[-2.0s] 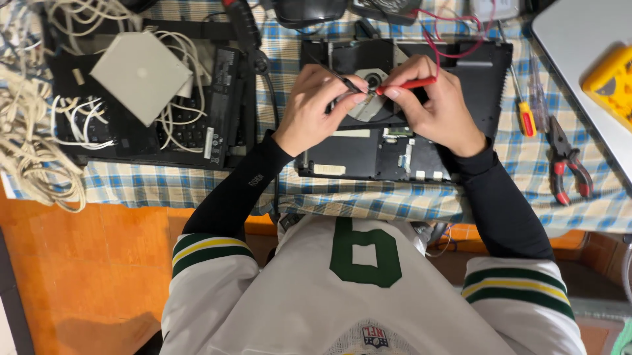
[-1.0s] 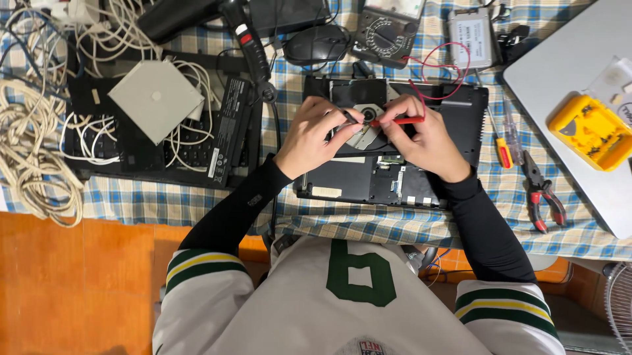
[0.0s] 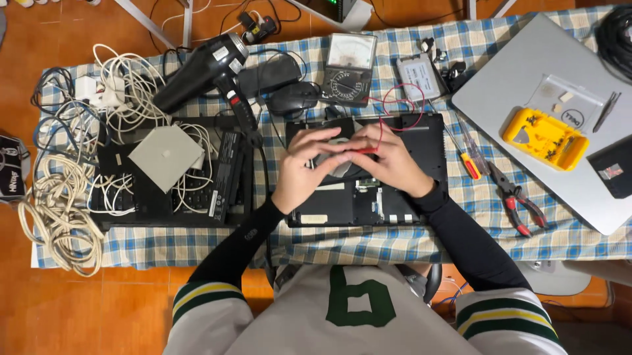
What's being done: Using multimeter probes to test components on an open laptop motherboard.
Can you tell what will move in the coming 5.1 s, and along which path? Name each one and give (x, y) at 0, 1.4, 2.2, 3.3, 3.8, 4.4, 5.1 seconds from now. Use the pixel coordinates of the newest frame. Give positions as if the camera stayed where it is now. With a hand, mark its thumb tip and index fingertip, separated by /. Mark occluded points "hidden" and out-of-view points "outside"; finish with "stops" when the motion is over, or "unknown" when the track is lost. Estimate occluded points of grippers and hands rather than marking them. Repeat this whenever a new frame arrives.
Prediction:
red multimeter probe: (363, 151) (365, 130) (365, 128) (380, 144) (374, 144) (373, 148) (381, 139)
black multimeter probe: (334, 149) hidden hidden (298, 134) (305, 138) stops
analog multimeter: (350, 69) (355, 41) (350, 81) stops
left hand: (341, 158)/(341, 147) (355, 75)/(347, 5) (367, 62)/(331, 22) (305, 137)/(307, 119) (316, 144)/(318, 126) stops
right hand: (350, 160)/(346, 148) (351, 135)/(351, 126) (351, 134)/(350, 125) (376, 141)/(370, 147) (368, 143)/(364, 148) (364, 146)/(361, 149) (373, 138)/(368, 144)

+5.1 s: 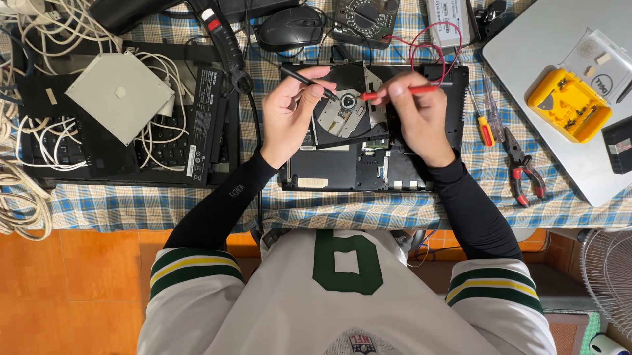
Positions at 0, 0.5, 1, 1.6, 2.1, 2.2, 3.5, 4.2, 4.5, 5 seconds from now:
red multimeter probe: (401, 92) (385, 101) (383, 108) (404, 96) (395, 104) (394, 105) (401, 106) (391, 98) (386, 102) (387, 103)
black multimeter probe: (307, 82) (326, 93) (328, 94) (306, 95) (305, 95) (305, 95) (310, 95) (322, 101) (325, 108) (325, 106)
left hand: (322, 88)/(326, 67) (340, 104)/(345, 91) (340, 106)/(346, 95) (325, 97)/(330, 90) (324, 98)/(327, 89) (325, 97)/(327, 88) (325, 99)/(324, 89) (330, 105)/(335, 96) (336, 114)/(340, 104) (339, 117)/(342, 103)
right hand: (392, 90)/(383, 96) (373, 97)/(368, 108) (371, 106)/(369, 114) (397, 90)/(385, 87) (385, 101)/(376, 97) (383, 104)/(375, 98) (395, 99)/(384, 104) (369, 116)/(373, 98) (359, 121)/(369, 105) (361, 119)/(370, 109)

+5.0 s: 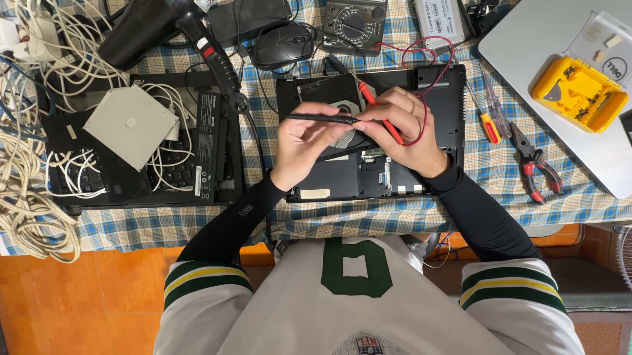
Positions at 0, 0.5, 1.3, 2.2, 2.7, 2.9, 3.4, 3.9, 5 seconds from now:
black multimeter probe: (321, 118) (315, 123) (315, 129) (308, 125) (311, 126) (311, 129) (314, 125) (315, 129) (312, 131)
left hand: (335, 128)/(337, 113) (335, 130)/(337, 118) (339, 134)/(339, 121) (331, 128)/(332, 122) (335, 132)/(335, 126) (337, 133)/(336, 124) (335, 134)/(336, 121) (337, 138)/(335, 126) (334, 137)/(331, 130)

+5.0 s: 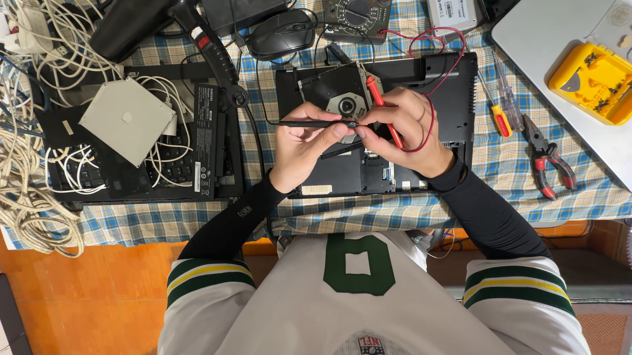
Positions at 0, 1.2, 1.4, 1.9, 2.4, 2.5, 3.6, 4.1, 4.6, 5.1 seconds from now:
red multimeter probe: (383, 111) (384, 106) (384, 108) (383, 112) (383, 113) (385, 112) (394, 99) (388, 104) stops
black multimeter probe: (315, 123) (317, 121) (318, 120) (316, 122) (319, 117) (319, 117) (327, 110) (330, 110) stops
left hand: (339, 129)/(335, 122) (340, 127)/(339, 118) (342, 128)/(341, 116) (340, 130)/(340, 120) (340, 127)/(343, 115) (340, 127)/(343, 114) (340, 117)/(338, 111) (346, 118)/(343, 117) stops
right hand: (359, 131)/(367, 119) (360, 127)/(367, 116) (360, 128)/(367, 117) (358, 131)/(367, 120) (358, 133)/(367, 122) (358, 133)/(367, 119) (379, 101)/(375, 103) (374, 108)/(371, 109) stops

